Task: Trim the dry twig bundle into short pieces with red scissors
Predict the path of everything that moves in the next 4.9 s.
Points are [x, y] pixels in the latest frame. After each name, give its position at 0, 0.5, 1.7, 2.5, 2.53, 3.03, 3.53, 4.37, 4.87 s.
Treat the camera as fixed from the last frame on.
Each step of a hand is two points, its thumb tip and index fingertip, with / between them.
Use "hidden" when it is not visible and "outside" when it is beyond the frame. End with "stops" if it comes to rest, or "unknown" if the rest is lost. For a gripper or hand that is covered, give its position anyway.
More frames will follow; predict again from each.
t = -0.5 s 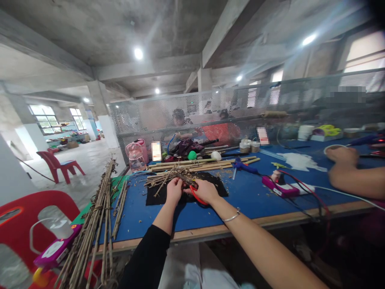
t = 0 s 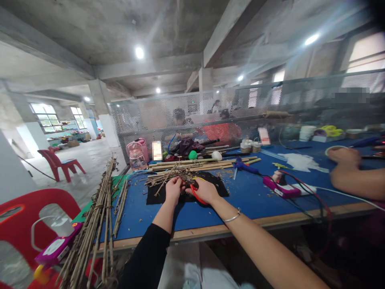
red-handled scissors: [194, 189] [193, 189] [205, 179] [207, 171] [207, 171] [213, 169] [216, 173] [204, 171] [204, 171]
single dry stick: hidden hidden hidden hidden hidden hidden [159, 175] [164, 183] hidden
left hand: [183, 177]/[184, 178] [181, 180]/[184, 183] [162, 182]/[163, 181] [170, 180]/[173, 178] [170, 180]/[173, 179] [166, 177]/[159, 168] [162, 173]/[161, 172] [156, 172]/[158, 171] [176, 172]/[175, 173]
right hand: [187, 190]/[194, 184] [187, 191]/[195, 187] [199, 180]/[208, 179] [197, 171]/[200, 174] [197, 171]/[199, 173] [202, 172]/[206, 172] [206, 175]/[209, 174] [195, 172]/[199, 173] [202, 174]/[202, 172]

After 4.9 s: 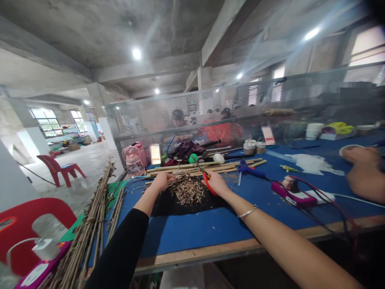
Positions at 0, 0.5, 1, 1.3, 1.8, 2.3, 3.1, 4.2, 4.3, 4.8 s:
red-handled scissors: [206, 177] [217, 179] [214, 181] [213, 181] [208, 194] [200, 198] [209, 199] [197, 184] [197, 185] [201, 188]
thin dry twig bundle: [173, 178] [178, 178] [175, 163] [177, 165] [183, 183] [181, 191] [172, 188] [182, 176] [182, 178] [181, 182]
left hand: [175, 179]/[174, 180] [175, 179]/[174, 180] [171, 165]/[172, 167] [175, 170]/[177, 170] [185, 184]/[182, 190] [183, 192]/[183, 199] [170, 194]/[170, 191] [183, 176]/[177, 171] [184, 176]/[180, 173] [182, 178]/[184, 183]
right hand: [204, 181]/[204, 179] [212, 182]/[214, 181] [210, 184]/[212, 183] [206, 182]/[213, 187] [198, 183]/[208, 204] [192, 189]/[201, 208] [203, 191]/[212, 210] [187, 186]/[192, 187] [188, 189]/[193, 189] [194, 190]/[197, 189]

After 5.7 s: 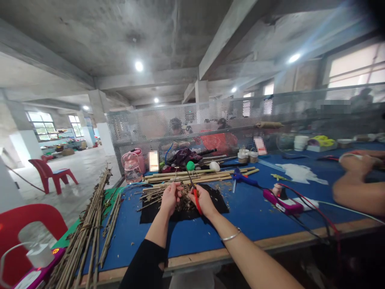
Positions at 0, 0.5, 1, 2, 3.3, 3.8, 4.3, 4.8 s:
red-handled scissors: [195, 193] [195, 192] [199, 190] [197, 192] [190, 200] stops
thin dry twig bundle: [177, 187] [182, 191] [169, 186] [179, 190] [183, 193] stops
left hand: [175, 181]/[180, 184] [180, 186]/[184, 194] [172, 188]/[169, 180] [178, 186]/[181, 186] [187, 194]/[189, 193] [186, 194]/[188, 191] [187, 195]/[188, 195] [185, 194]/[187, 191]
right hand: [189, 195]/[191, 194] [190, 194]/[192, 194] [192, 191]/[195, 192] [189, 193]/[192, 193] [184, 201]/[192, 197] stops

